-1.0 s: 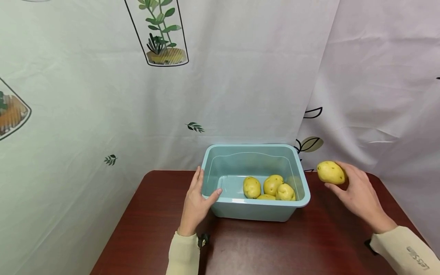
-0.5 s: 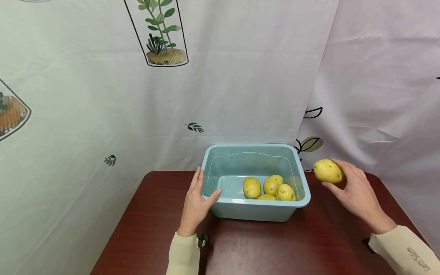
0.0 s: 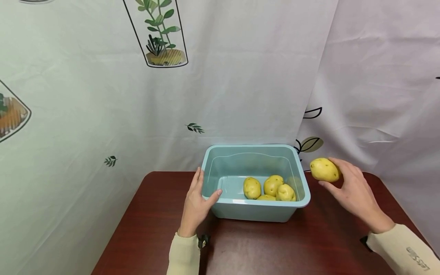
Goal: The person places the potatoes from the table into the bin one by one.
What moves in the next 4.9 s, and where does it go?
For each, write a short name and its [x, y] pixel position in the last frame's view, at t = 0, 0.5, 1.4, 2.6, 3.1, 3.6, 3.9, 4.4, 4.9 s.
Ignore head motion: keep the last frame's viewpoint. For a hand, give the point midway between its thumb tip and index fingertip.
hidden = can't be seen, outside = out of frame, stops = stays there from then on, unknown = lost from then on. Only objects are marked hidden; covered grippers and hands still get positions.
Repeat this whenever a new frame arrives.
yellow potato: [324, 170] [319, 169] [308, 169] [290, 175] [282, 178] [275, 180] [271, 180] [267, 182] [264, 182]
right hand: [325, 173] [320, 172] [307, 172] [290, 178] [280, 182] [274, 183] [269, 183] [264, 185] [261, 185]

